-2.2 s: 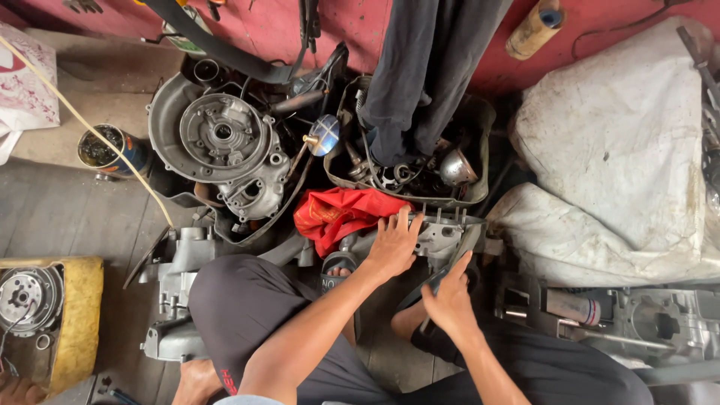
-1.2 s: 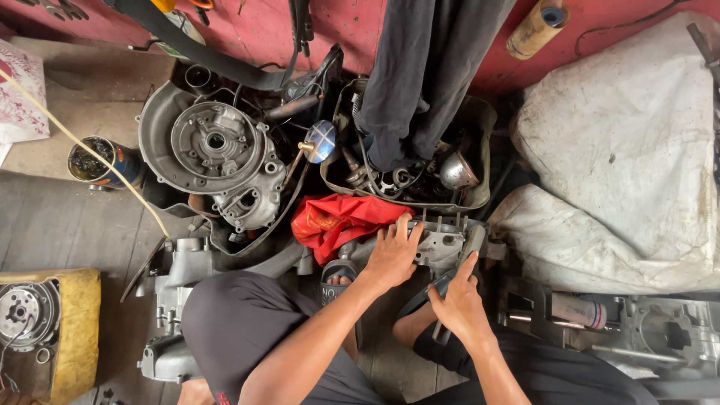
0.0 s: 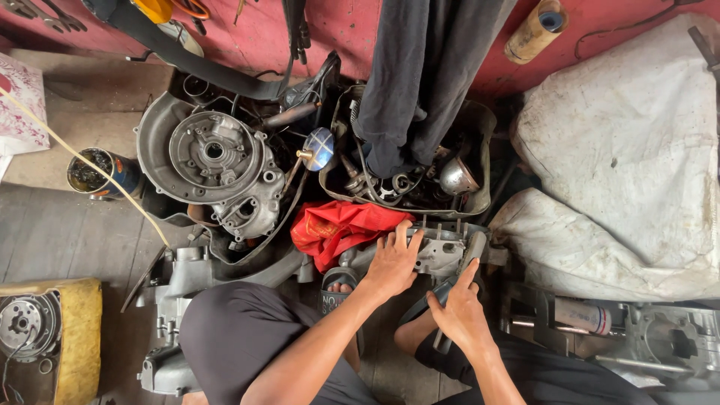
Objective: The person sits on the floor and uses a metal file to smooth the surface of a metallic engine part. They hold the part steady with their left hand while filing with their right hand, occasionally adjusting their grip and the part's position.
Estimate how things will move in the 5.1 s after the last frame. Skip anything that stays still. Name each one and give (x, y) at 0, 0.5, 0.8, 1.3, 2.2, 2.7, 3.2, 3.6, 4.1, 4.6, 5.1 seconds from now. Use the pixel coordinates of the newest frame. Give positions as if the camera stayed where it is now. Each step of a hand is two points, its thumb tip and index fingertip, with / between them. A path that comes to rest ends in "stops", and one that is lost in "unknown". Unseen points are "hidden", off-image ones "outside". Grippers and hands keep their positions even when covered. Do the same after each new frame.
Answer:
flat metal file: (462, 283) (464, 284) (461, 287) (460, 294) (469, 280) (489, 277) (475, 328) (601, 300) (469, 285) (473, 278) (473, 278)
right hand: (427, 294)/(476, 262) (430, 292)/(478, 260) (427, 296)/(476, 264) (424, 308)/(472, 273) (439, 290)/(482, 258) (474, 296)/(505, 261) (458, 336)/(449, 326) (562, 307)/(569, 272) (454, 289)/(475, 263) (455, 283)/(486, 256) (448, 285)/(481, 257)

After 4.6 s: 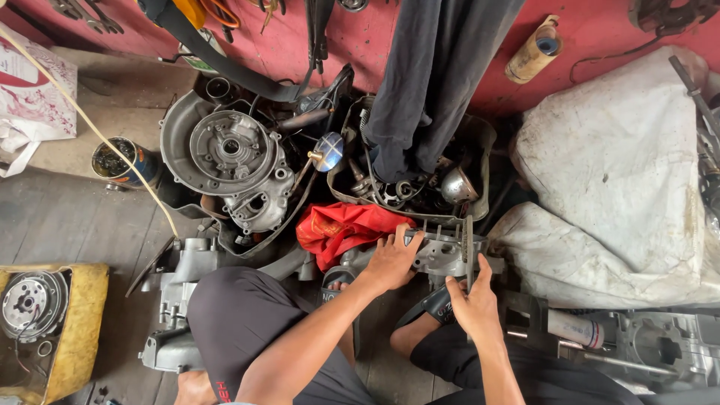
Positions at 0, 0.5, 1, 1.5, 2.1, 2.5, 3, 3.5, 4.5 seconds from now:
flat metal file: (469, 275) (469, 275) (468, 275) (468, 274) (469, 274) (469, 275) (487, 268) (530, 274) (461, 284)
right hand: (451, 278)/(483, 255) (445, 280)/(478, 256) (443, 281)/(478, 256) (442, 281)/(477, 256) (442, 281)/(478, 256) (443, 280)/(478, 256) (461, 267)/(492, 250) (534, 262)/(509, 262) (456, 290)/(472, 268)

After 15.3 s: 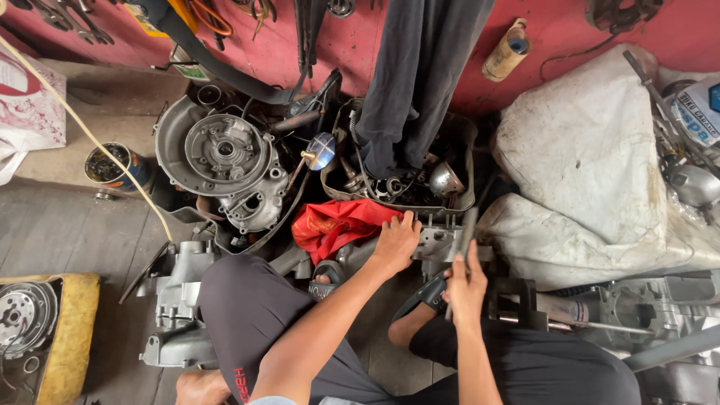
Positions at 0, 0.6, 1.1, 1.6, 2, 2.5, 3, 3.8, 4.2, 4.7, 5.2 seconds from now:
right hand: (461, 258)/(473, 244) (453, 265)/(461, 251) (468, 260)/(483, 244) (450, 270)/(464, 255) (459, 266)/(472, 251) (466, 264)/(481, 248) (451, 263)/(463, 249) (465, 263)/(479, 248) (451, 265)/(463, 248) stops

